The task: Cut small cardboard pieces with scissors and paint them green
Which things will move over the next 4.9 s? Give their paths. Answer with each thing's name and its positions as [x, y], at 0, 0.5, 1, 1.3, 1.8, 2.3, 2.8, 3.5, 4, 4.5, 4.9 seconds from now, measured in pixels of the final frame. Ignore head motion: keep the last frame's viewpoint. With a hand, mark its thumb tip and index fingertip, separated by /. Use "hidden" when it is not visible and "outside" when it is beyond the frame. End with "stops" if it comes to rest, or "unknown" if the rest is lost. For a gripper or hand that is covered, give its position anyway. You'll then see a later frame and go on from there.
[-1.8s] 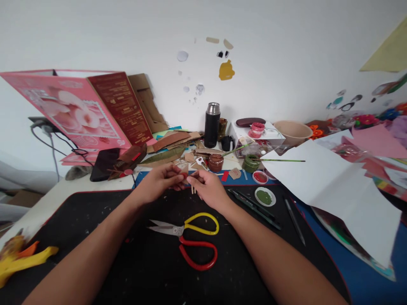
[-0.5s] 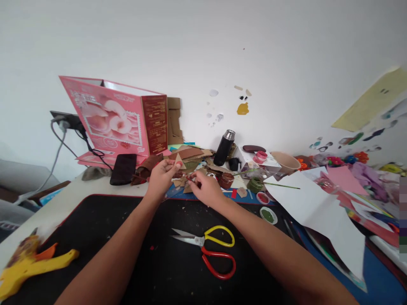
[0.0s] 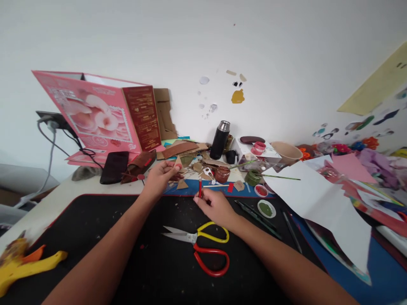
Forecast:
red pencil: [200, 189] [217, 183] [215, 187] [217, 187] [227, 184] [231, 187] [230, 187] [227, 189] [226, 190] [228, 188] [228, 187]
small triangular cardboard piece: [177, 164] [195, 173] [200, 179] [200, 178] [194, 173] [198, 177] stops
small red disc: [177, 168] [195, 176] [200, 181] [198, 179] [194, 176] [198, 179] stops
left hand: [183, 166]/[177, 167] [200, 177]/[193, 178] [207, 183]/[200, 183] [207, 183]/[199, 183] [199, 174]/[190, 176] [204, 178]/[194, 179] [206, 179]/[196, 180] [202, 177]/[193, 178] [203, 177]/[193, 178] [202, 177]/[193, 178] [205, 179]/[194, 179]
right hand: [196, 199]/[198, 203] [202, 174]/[201, 180] [201, 181]/[202, 186] [201, 182]/[203, 186] [216, 172]/[209, 184] [217, 173]/[209, 183] [216, 174]/[208, 184] [214, 176]/[207, 186] [210, 178]/[204, 189] [213, 175]/[206, 185] [215, 174]/[207, 184]

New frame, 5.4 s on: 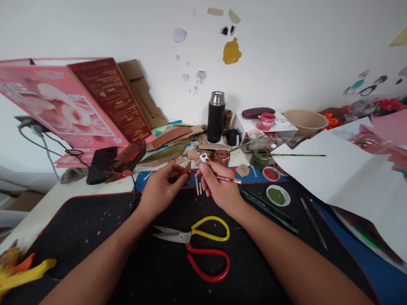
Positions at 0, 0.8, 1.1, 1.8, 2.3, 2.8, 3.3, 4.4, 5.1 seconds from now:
red pencil: [221, 177] [216, 182] [215, 182] [218, 180] [218, 181] [215, 176] [211, 180] [204, 183] [202, 192]
small triangular cardboard piece: [184, 169] [185, 173] [185, 173] [184, 170] [184, 169] [185, 166] [189, 168] [188, 176] [184, 186]
left hand: [190, 175]/[185, 173] [190, 178]/[189, 176] [189, 178]/[189, 176] [190, 175]/[185, 173] [190, 173]/[183, 172] [191, 170]/[183, 170] [195, 174]/[187, 173] [192, 181]/[189, 178] [189, 192]/[185, 190]
right hand: [200, 164]/[197, 178] [194, 171]/[192, 183] [194, 172]/[192, 184] [198, 167]/[195, 179] [198, 168]/[195, 180] [196, 167]/[196, 173] [192, 174]/[193, 176] [189, 182]/[197, 185] [186, 190]/[190, 191]

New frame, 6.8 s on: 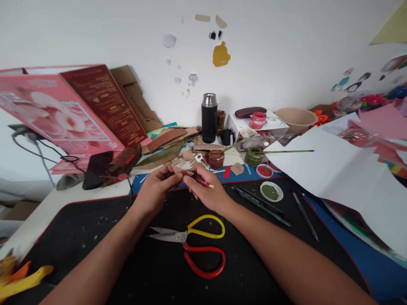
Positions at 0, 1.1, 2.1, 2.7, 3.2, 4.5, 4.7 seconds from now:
red pencil: [203, 181] [196, 191] [189, 173] [193, 187] [208, 172] [208, 176] [207, 177]
small triangular cardboard piece: [185, 172] [180, 185] [168, 163] [170, 164] [175, 168] stops
small red disc: hidden hidden [167, 166] [169, 167] [175, 171] stops
left hand: [186, 174]/[185, 174] [182, 194]/[182, 189] [170, 166]/[167, 167] [172, 166]/[170, 168] [179, 170]/[175, 172] stops
right hand: [183, 177]/[187, 179] [180, 193]/[188, 193] [188, 167]/[192, 174] [175, 188]/[188, 198] [194, 163]/[190, 173] [190, 169]/[188, 179] [190, 170]/[188, 181]

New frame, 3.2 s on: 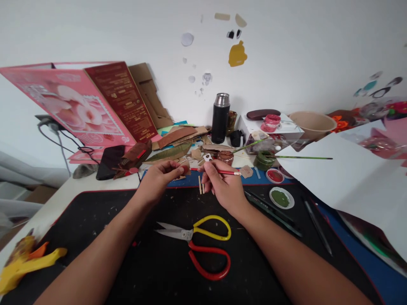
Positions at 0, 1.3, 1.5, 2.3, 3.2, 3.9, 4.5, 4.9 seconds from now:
red pencil: [218, 172] [218, 177] [217, 177] [214, 181] [205, 191] [206, 188] [209, 184] [210, 184]
right hand: [205, 162]/[200, 172] [201, 168]/[198, 178] [201, 169]/[197, 180] [197, 172]/[195, 183] [190, 183]/[185, 187] [192, 181]/[187, 186] [194, 177]/[192, 185] [195, 176]/[194, 185]

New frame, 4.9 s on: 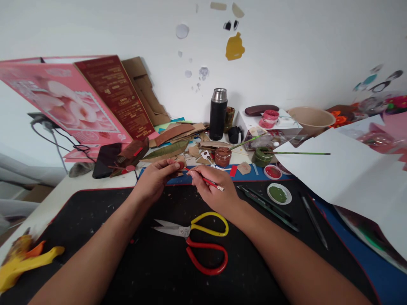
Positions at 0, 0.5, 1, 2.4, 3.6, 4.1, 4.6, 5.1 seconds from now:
red pencil: [207, 180] [210, 176] [210, 176] [210, 177] [196, 189] [198, 188] [214, 172] [210, 171]
small triangular cardboard piece: [181, 160] [183, 164] [178, 170] [180, 162] [178, 165] [178, 161] [179, 161] [188, 163]
left hand: [183, 164]/[180, 165] [188, 167]/[184, 167] [187, 173]/[185, 172] [183, 162]/[180, 164] [183, 163]/[181, 163] [180, 161]/[179, 162] [182, 161]/[180, 164] [187, 166]/[187, 167]
right hand: [192, 173]/[190, 183] [195, 168]/[193, 179] [194, 168]/[193, 178] [193, 170]/[193, 181] [184, 185]/[178, 184] [186, 184]/[179, 184] [199, 163]/[194, 167] [194, 167]/[193, 169]

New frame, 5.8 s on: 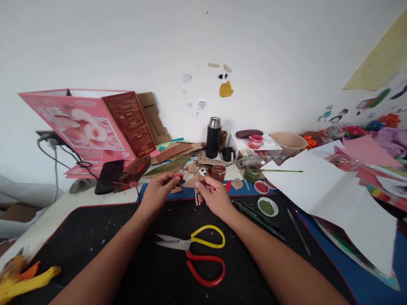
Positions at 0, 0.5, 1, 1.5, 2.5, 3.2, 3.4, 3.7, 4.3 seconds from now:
red pencil: [210, 187] [211, 186] [209, 188] [210, 187] [211, 186] [211, 192] [211, 199] [197, 202] [197, 202]
small triangular cardboard piece: [191, 182] [190, 182] [189, 184] [190, 182] [179, 172] stops
small red disc: [181, 176] hidden hidden hidden [192, 185] stops
left hand: [183, 178]/[183, 178] [188, 193]/[187, 199] [187, 185]/[188, 189] [191, 186]/[189, 185] [181, 174]/[178, 180] stops
right hand: [195, 182]/[197, 187] [195, 182]/[197, 188] [194, 183]/[195, 189] [194, 183]/[195, 188] [197, 179]/[198, 186] [206, 190]/[201, 189] [218, 191]/[209, 186] [204, 219]/[202, 212] [203, 264]/[195, 242]

